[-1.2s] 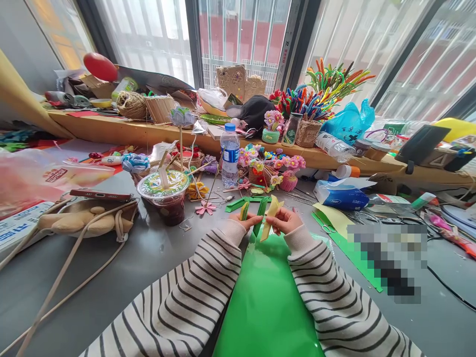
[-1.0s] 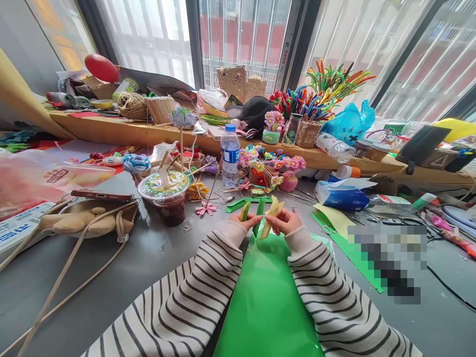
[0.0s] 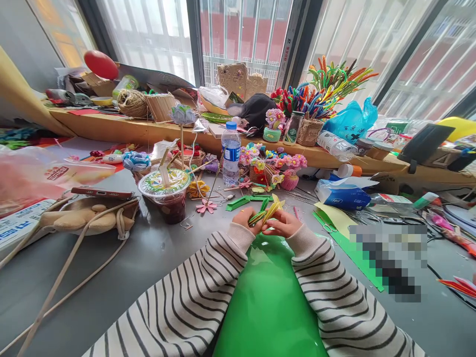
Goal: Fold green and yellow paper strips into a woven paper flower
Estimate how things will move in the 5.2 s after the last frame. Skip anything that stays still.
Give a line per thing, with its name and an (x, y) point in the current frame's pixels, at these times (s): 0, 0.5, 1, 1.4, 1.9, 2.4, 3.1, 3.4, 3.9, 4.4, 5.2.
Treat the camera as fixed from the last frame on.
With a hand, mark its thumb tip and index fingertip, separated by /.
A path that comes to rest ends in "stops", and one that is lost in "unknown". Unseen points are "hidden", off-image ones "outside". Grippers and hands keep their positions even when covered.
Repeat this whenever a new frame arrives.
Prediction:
left hand: (263, 218)/(251, 223) (264, 216)/(260, 221) (267, 215)/(262, 220) (263, 214)/(260, 220) (261, 214)/(260, 217) (268, 216)/(266, 219) unknown
right hand: (265, 222)/(265, 215) (265, 218)/(268, 220) (266, 218)/(268, 215) (268, 213)/(270, 212) (268, 218)/(272, 222) (267, 218)/(271, 217) (267, 218)/(275, 216) (269, 219)/(278, 213) (267, 222)/(267, 216) (273, 217)/(270, 199) (265, 219)/(263, 208)

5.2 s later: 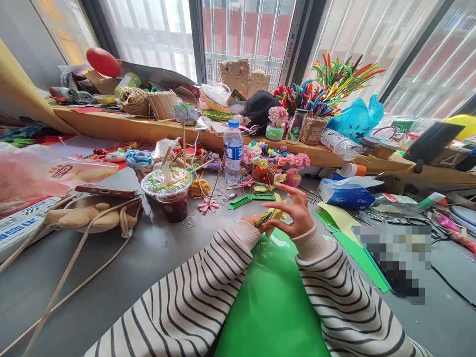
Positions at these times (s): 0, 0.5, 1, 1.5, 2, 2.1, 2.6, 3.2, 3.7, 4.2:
bundle of folded green and yellow paper strips: (266, 217) (270, 216) (274, 219) (267, 213) (269, 211) (269, 209) (273, 210) (269, 220) (271, 219) (266, 214)
left hand: (271, 226)/(271, 226) (269, 220)/(270, 217) (277, 228)/(272, 225) (266, 220)/(264, 220) (267, 221)/(264, 224) (266, 221)/(264, 223) (269, 221)/(273, 215) (272, 225)/(272, 224) (273, 222)/(273, 226) (269, 213)/(269, 215)
right hand: (268, 219)/(266, 207) (292, 215)/(292, 210) (280, 215)/(283, 203) (269, 213)/(272, 204) (268, 215)/(272, 202) (266, 215)/(268, 205) (271, 212)/(269, 204) (269, 216)/(267, 210) (269, 211)/(265, 208) (282, 202)/(276, 208)

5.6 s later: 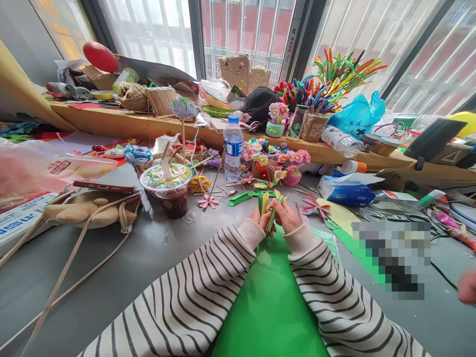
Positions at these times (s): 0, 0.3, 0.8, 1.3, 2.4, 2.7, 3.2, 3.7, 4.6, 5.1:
bundle of folded green and yellow paper strips: (267, 212) (267, 213) (265, 213) (264, 216) (267, 218) (268, 214) (274, 207) (275, 209) (269, 225) (272, 213)
left hand: (274, 211)/(271, 207) (276, 215)/(274, 206) (269, 211)/(268, 212) (269, 207)/(276, 218) (268, 207)/(278, 220) (280, 220)/(280, 224) unknown

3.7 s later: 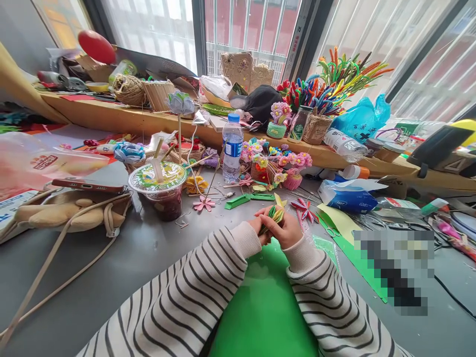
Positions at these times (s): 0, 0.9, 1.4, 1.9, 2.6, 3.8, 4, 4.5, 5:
bundle of folded green and yellow paper strips: (274, 215) (268, 233) (271, 220) (271, 214) (270, 222) (272, 226) (273, 227) (274, 229) (274, 215)
left hand: (275, 233)/(277, 217) (280, 243)/(281, 245) (288, 235)/(276, 240) (272, 233)/(268, 240) (282, 228)/(276, 236) (274, 224)/(275, 237) (273, 227)/(275, 239) (277, 228)/(280, 237) (280, 222)/(272, 231)
right hand: (262, 218)/(263, 219) (263, 224)/(266, 228) (273, 214)/(264, 211) (293, 211)/(261, 213) (273, 211)/(266, 210) (275, 217)/(266, 216) (289, 206)/(278, 189) (283, 207)/(280, 200) (270, 212)/(263, 214)

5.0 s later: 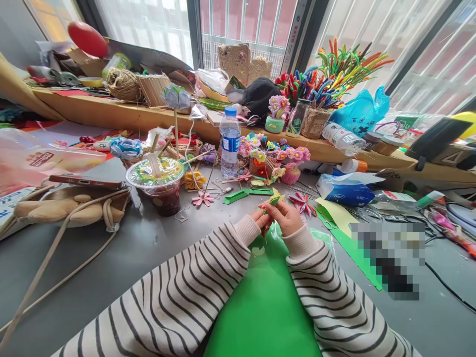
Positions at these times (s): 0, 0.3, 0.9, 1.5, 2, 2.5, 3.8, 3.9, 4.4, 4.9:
bundle of folded green and yellow paper strips: (271, 208) (270, 208) (270, 214) (269, 219) (270, 207) (269, 209) (272, 201) (272, 202) (270, 228) (267, 225)
left hand: (276, 215)/(269, 224) (273, 215)/(269, 223) (268, 216)/(274, 221) (272, 225)/(278, 225) (274, 216)/(272, 218) (272, 217)/(272, 216) (263, 207)/(266, 205) (260, 208)/(265, 204) (262, 224)/(259, 227) (266, 227)/(265, 225)
right hand: (267, 205)/(260, 208) (268, 204)/(263, 207) (276, 200)/(271, 205) (277, 205)/(270, 210) (271, 205)/(265, 206) (270, 207)/(264, 206) (270, 207)/(268, 192) (270, 207)/(274, 185) (270, 233)/(270, 226) (271, 229)/(268, 224)

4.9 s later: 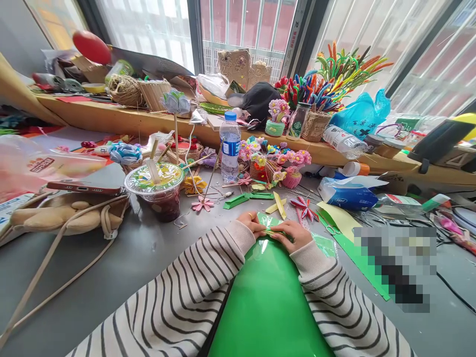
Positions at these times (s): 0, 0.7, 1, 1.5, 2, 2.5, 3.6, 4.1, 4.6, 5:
bundle of folded green and yellow paper strips: (269, 231) (267, 234) (268, 232) (267, 232) (262, 209) (252, 203) (258, 216) (262, 218) (264, 211) (269, 206)
left hand: (267, 234)/(266, 231) (266, 233)/(265, 230) (264, 234)/(264, 234) (267, 232)/(263, 235) (256, 214)/(257, 213) (253, 207)/(250, 203) (259, 218)/(262, 220) (262, 221)/(264, 223) (264, 218)/(262, 213) (269, 220)/(264, 219)
right hand: (272, 235)/(269, 230) (270, 235)/(267, 232) (270, 233)/(270, 235) (270, 233)/(267, 233) (320, 202)/(316, 201) (315, 183)/(313, 185) (263, 215)/(258, 210) (260, 214)/(259, 225) (264, 212)/(266, 213) (268, 211)/(269, 213)

